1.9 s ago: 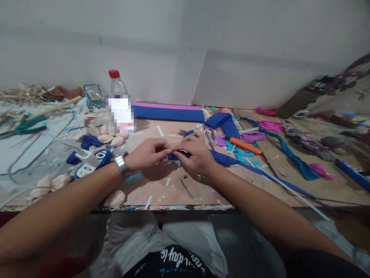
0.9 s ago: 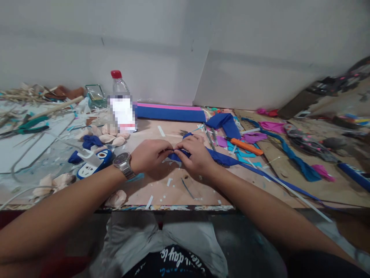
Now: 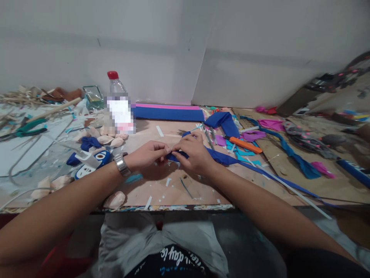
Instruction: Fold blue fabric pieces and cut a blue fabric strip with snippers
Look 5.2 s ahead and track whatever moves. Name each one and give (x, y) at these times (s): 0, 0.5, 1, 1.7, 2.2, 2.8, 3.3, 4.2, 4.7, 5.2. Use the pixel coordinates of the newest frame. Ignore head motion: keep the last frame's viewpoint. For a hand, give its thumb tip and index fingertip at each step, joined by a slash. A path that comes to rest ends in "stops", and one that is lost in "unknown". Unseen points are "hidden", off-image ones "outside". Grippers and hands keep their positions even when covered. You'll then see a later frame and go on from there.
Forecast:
small blue fabric piece: (176, 155) (177, 154) (176, 154) (178, 154) (180, 152) stops
left hand: (173, 149)/(167, 160) (173, 152)/(171, 153) (172, 150)/(171, 152) (173, 148)/(169, 155) (172, 151)/(172, 155) (171, 149)/(170, 157) (173, 151)/(168, 159) (170, 152)/(170, 153) (176, 149)/(168, 162) (171, 153)/(168, 158)
right hand: (173, 152)/(172, 152) (174, 151)/(175, 152) (174, 150)/(174, 152) (169, 162)/(171, 148) (172, 154)/(172, 151) stops

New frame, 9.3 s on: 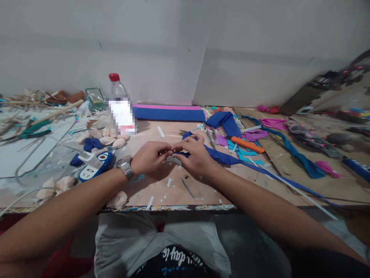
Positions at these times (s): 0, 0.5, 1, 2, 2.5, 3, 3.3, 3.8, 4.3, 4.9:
left hand: (173, 152)/(172, 155) (172, 152)/(174, 155) (172, 151)/(174, 155) (175, 150)/(176, 153) (175, 149)/(174, 153) (175, 149)/(176, 149) (174, 149)/(177, 148) (176, 149)/(178, 149) (177, 154)/(179, 147) (176, 155)/(172, 157)

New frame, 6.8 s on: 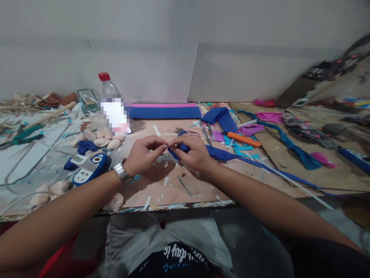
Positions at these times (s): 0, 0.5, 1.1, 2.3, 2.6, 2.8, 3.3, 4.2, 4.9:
left hand: (169, 146)/(168, 146) (168, 146)/(168, 147) (169, 147)/(168, 147) (169, 148)/(168, 149) (169, 147)/(169, 148) (169, 147)/(169, 150) (169, 146)/(169, 150) (169, 149)/(167, 151) (171, 150)/(168, 153)

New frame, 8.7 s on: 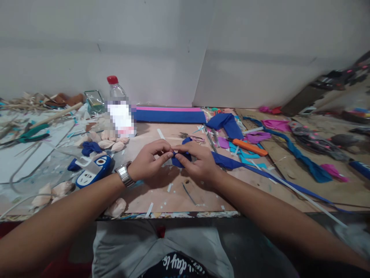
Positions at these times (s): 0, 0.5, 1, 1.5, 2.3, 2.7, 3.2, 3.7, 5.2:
right hand: (177, 155)/(171, 150) (180, 150)/(178, 149) (181, 151)/(181, 151) (179, 154)/(179, 152) (178, 154)/(178, 154) (177, 153)/(178, 152) (175, 155)/(172, 153) (173, 157)/(175, 154) (174, 155)/(175, 152)

